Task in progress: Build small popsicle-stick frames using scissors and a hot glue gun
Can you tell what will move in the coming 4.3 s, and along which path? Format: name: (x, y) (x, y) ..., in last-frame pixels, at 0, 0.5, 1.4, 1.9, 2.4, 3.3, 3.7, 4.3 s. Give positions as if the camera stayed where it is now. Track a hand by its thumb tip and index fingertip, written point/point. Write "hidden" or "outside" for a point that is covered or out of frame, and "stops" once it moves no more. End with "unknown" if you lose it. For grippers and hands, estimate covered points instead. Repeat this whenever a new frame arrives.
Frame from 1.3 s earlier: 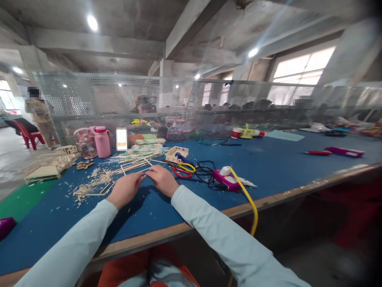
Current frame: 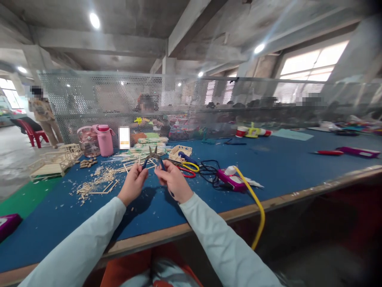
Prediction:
blue-handled scissors: (153, 159) (161, 156) (157, 167) (157, 168) (156, 167) (154, 170) (154, 170) (162, 162)
left hand: (149, 169)/(141, 174) (142, 164)/(145, 172) (147, 169)/(150, 165) (147, 171)/(151, 168) (147, 172)/(151, 174) (146, 171)/(144, 180) (147, 170)/(146, 178) (144, 168)/(147, 173)
right hand: (153, 172)/(158, 169) (163, 173)/(151, 156) (165, 181)/(151, 164) (165, 181)/(152, 164) (165, 181)/(153, 163) (163, 184)/(150, 164) (162, 181)/(153, 163) (165, 173)/(155, 163)

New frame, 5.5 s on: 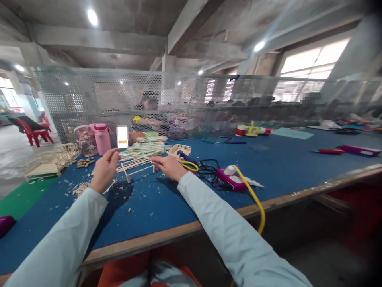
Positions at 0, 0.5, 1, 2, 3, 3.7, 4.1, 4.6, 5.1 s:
thin wooden stick: (135, 155) (140, 176) (140, 176) (140, 169) stops
left hand: (117, 155)/(119, 151) (128, 184)/(125, 180) (131, 178)/(127, 184) (130, 174)/(126, 180) (131, 175)/(126, 181) (128, 168)/(129, 170) (123, 167)/(127, 168) (125, 168)/(129, 168) (129, 170)/(129, 169)
right hand: (152, 164)/(148, 162) (152, 172)/(153, 174) (151, 173)/(150, 175) (153, 169)/(154, 159) (153, 169)/(155, 160) (153, 169)/(156, 160) (154, 166)/(155, 160) (155, 162)/(157, 159) (153, 169)/(155, 156)

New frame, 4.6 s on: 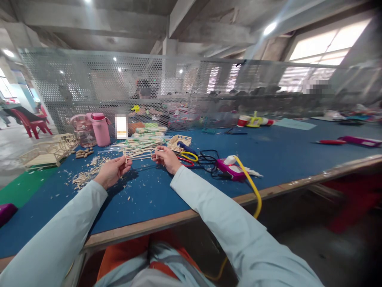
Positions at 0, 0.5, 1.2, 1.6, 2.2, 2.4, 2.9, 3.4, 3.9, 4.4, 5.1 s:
right hand: (154, 152)/(157, 149) (153, 159)/(155, 146) (144, 160)/(140, 156) (143, 160)/(141, 157) (144, 160)/(141, 158) (145, 160)/(141, 158) (166, 146)/(160, 141) (153, 155)/(154, 156) stops

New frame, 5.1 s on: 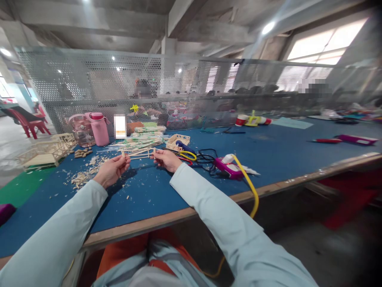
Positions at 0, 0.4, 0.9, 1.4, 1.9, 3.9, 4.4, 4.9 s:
blue hot glue gun: (183, 145) (183, 145) (183, 145) (183, 145) (183, 145) (190, 137) (175, 164) (174, 163)
thin wooden stick: (140, 158) (140, 157) (142, 157) (140, 158) (141, 169) (135, 169) stops
left hand: (126, 158)/(128, 157) (126, 158)/(128, 157) (126, 157)/(128, 156) (128, 158)/(128, 156) (127, 172)/(127, 170) (121, 162)/(123, 160) (125, 174)/(125, 172) (134, 173)/(133, 177)
right hand: (152, 154)/(152, 155) (152, 153)/(152, 154) (154, 152)/(153, 153) (155, 150)/(151, 153) (153, 159)/(153, 162) (185, 138)/(186, 137) (175, 169)/(175, 168) (173, 169)/(175, 169)

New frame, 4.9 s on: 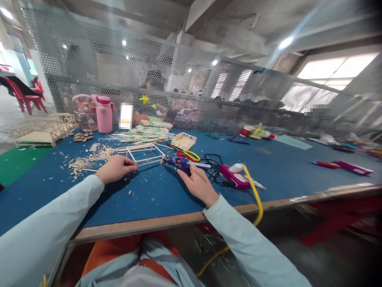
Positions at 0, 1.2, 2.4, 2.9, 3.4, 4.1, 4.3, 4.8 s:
blue hot glue gun: (180, 163) (179, 163) (170, 167) (168, 168) (179, 159) (194, 147) (192, 142) (192, 143)
wooden stick frame: (146, 155) (145, 155) (138, 138) (139, 139) (139, 140) (141, 142) (143, 143) (144, 144)
left hand: (137, 167)/(134, 170) (140, 167)/(135, 173) (124, 133)/(124, 142) (126, 134)/(125, 143) (127, 134)/(126, 143) (132, 153)/(132, 155) (132, 149)/(132, 156) (133, 148)/(132, 156)
right hand: (178, 169)/(179, 169) (178, 168)/(178, 167) (173, 175)/(168, 177) (169, 175)/(166, 176) unknown

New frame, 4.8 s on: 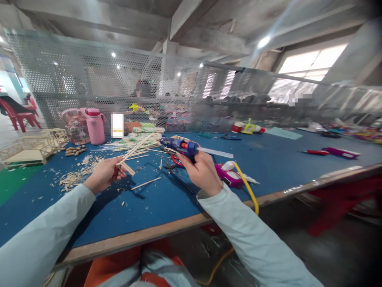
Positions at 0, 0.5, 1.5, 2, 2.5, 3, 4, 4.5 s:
wooden stick frame: (135, 152) (136, 153) (133, 157) (138, 165) (141, 167) (141, 168) (146, 166) (145, 166)
thin wooden stick: (146, 183) (146, 183) (142, 185) (147, 191) (137, 181) (136, 180) (148, 177) (147, 176)
left hand: (125, 157)/(124, 165) (125, 157)/(124, 166) (120, 155)/(117, 162) (126, 156)/(123, 163) (121, 162)/(123, 162) (118, 171)/(126, 170) (136, 179)/(143, 159) (135, 178)/(141, 158)
right hand: (180, 154)/(179, 151) (180, 155)/(179, 150) (152, 183)/(148, 181) (156, 188)/(156, 190) (148, 181)/(147, 183) (147, 180)/(147, 181) (167, 165)/(161, 158) (160, 177)/(154, 165)

